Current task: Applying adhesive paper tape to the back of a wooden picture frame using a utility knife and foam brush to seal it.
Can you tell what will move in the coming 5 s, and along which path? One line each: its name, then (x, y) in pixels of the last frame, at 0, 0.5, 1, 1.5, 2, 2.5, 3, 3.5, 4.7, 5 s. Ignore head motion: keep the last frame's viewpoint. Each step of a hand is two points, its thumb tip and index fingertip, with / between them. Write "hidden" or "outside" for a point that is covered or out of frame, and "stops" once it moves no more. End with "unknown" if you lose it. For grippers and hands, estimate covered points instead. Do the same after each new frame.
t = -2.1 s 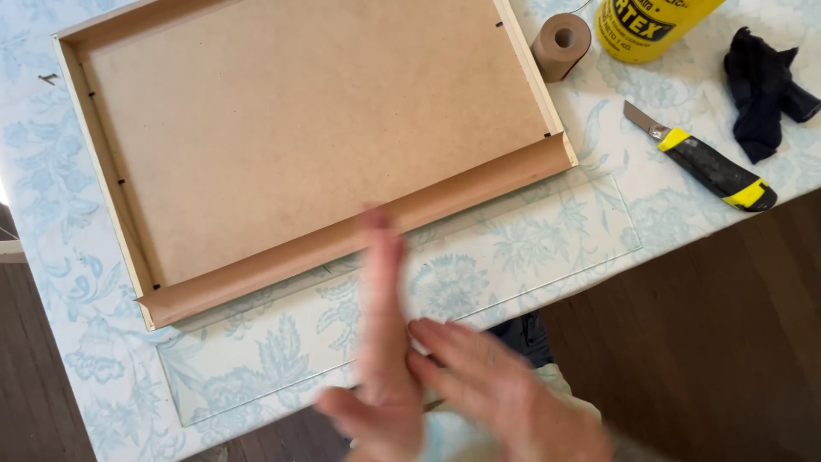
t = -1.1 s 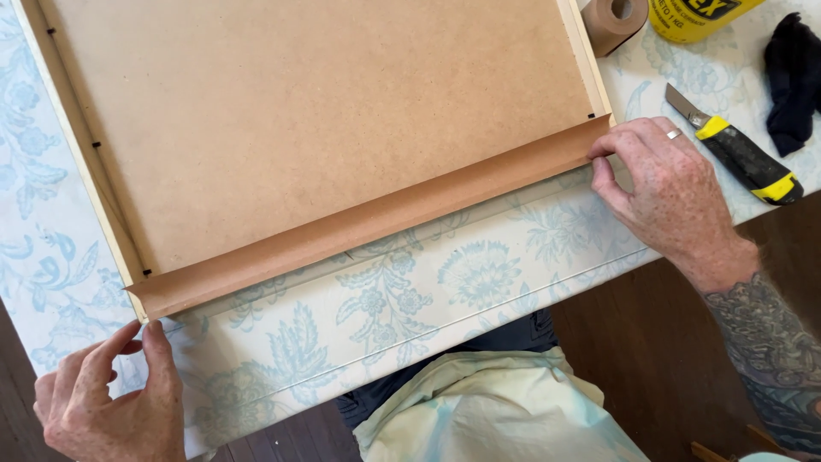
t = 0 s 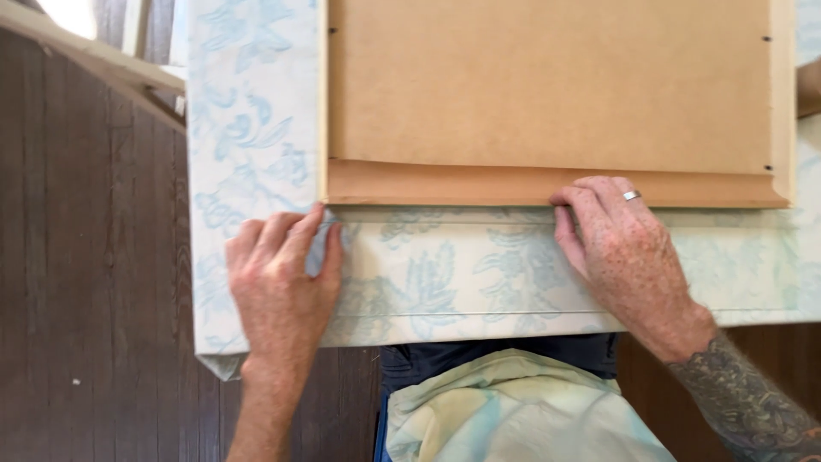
brown paper tape strip: (552, 186) (498, 195) (496, 196) (596, 183) (600, 196) (610, 192) (582, 177) (537, 161) (601, 181) (615, 186)
left hand: (339, 226)/(320, 206) (314, 240)/(311, 203) (319, 225)/(311, 205) (338, 205)/(339, 194) (306, 214)/(310, 205) (304, 222)/(308, 215) (335, 221)/(326, 209) (320, 204)/(313, 205) (329, 223)/(323, 210) (315, 220)/(321, 209)
right hand: (563, 208)/(561, 197) (384, 217)/(369, 196) (358, 210)/(358, 200) (471, 196)/(485, 214) (677, 224)/(687, 207) (747, 234)/(766, 219) (641, 233)/(645, 215) (458, 226)/(453, 207) (628, 235)/(627, 214) (713, 244)/(716, 217)

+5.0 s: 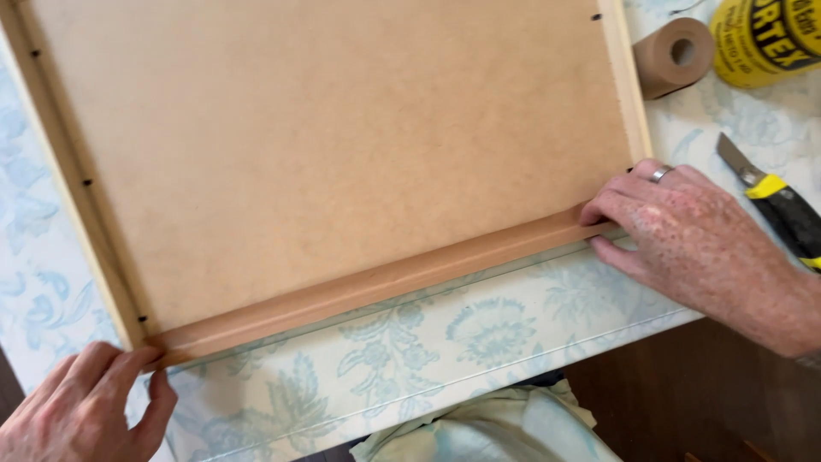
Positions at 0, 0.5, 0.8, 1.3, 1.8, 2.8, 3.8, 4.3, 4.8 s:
black cloth rag: outside outside outside outside outside outside outside outside (365, 256)
brown paper tape strip: (408, 275) (406, 274) (405, 277) (401, 270) (303, 289) (392, 272) (396, 267) stops
left hand: (151, 360)/(155, 345) (138, 370)/(150, 355) (154, 358)/(156, 348) (175, 356)/(153, 364) (157, 349)/(141, 370) (176, 354)/(154, 350) unknown
right hand: (593, 250)/(591, 218) (629, 237)/(629, 210) (601, 238)/(596, 215) (462, 272)/(451, 262) (344, 325)/(318, 301) (303, 303)/(283, 305) (713, 170)/(697, 158) outside (384, 259)/(356, 257)

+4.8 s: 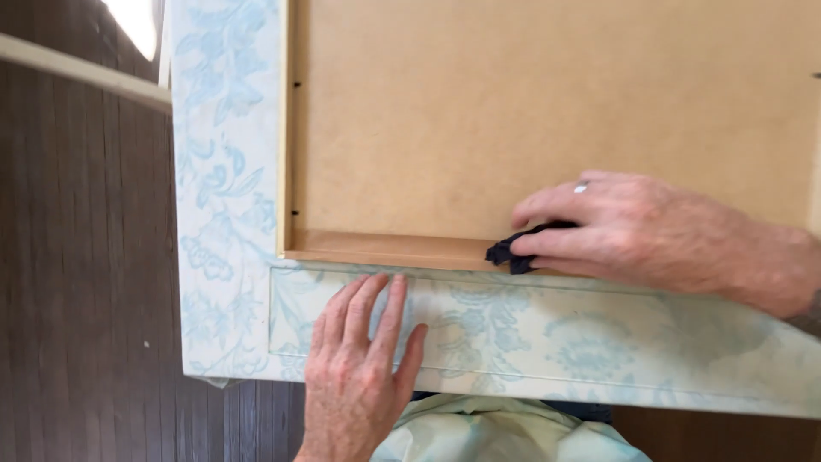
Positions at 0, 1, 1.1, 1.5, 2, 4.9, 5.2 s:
black cloth rag: (523, 246) (376, 226) (341, 225) (309, 232) (296, 230) outside (801, 306)
left hand: (420, 324)/(401, 280) (398, 306)/(381, 268) (394, 306)/(380, 268) (381, 306)/(377, 269) (398, 312)/(381, 270) (261, 288)/(264, 248) (449, 280)/(358, 203)
right hand: (551, 255)/(523, 243) (400, 230)/(380, 239) (362, 231)/(349, 238) (340, 236)/(320, 238) (319, 249)/(323, 240) outside/(781, 271) outside/(798, 297)

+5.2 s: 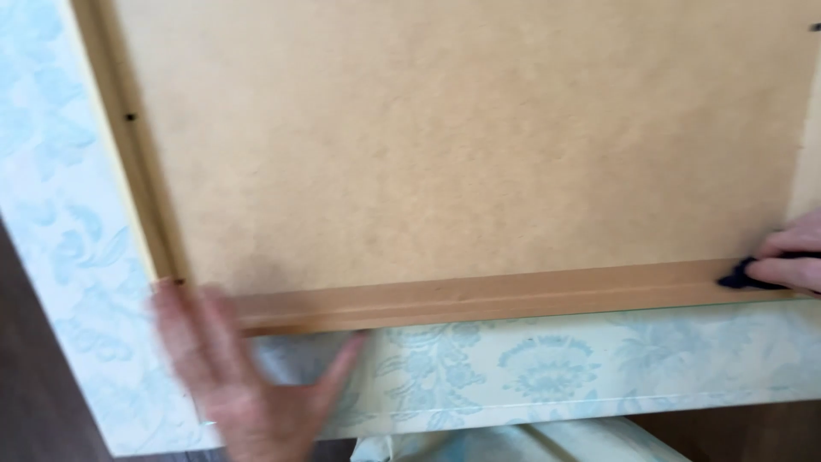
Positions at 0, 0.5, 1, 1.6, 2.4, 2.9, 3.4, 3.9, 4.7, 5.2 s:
black cloth rag: (750, 272) (697, 279) (661, 279) (376, 296) (251, 311) (207, 314) (182, 324) (491, 308) (634, 301) (193, 318)
left hand: (362, 329)/(204, 290) (380, 335)/(248, 279) (262, 346)/(118, 320) (263, 341)/(124, 316) (210, 355)/(115, 320) (152, 384)/(62, 359) (155, 409)/(61, 391) (294, 365)/(237, 322) (222, 401)/(153, 374) (159, 454)/(93, 445)
right hand: (775, 284)/(747, 262) (719, 303)/(678, 276) (709, 277)/(637, 277) (383, 293)/(363, 306) (240, 319)/(212, 308) (186, 339)/(168, 312) (156, 346)/(158, 331) (471, 322)/(458, 304) (622, 308)/(617, 285) (172, 333)/(179, 313)

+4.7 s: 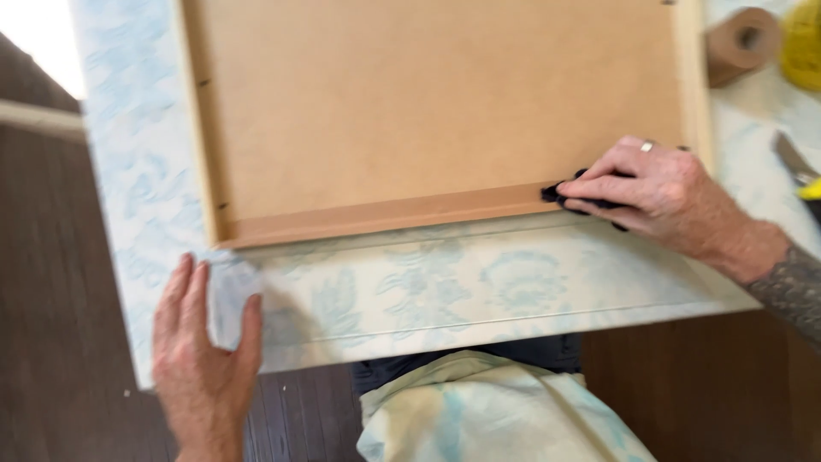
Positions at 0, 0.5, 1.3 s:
black cloth rag: (580, 199) (235, 226) outside
left hand: (252, 296)/(202, 262) (198, 339)/(150, 318) (419, 315)/(415, 251)
right hand: (573, 209)/(564, 187) (218, 238)/(225, 224) outside

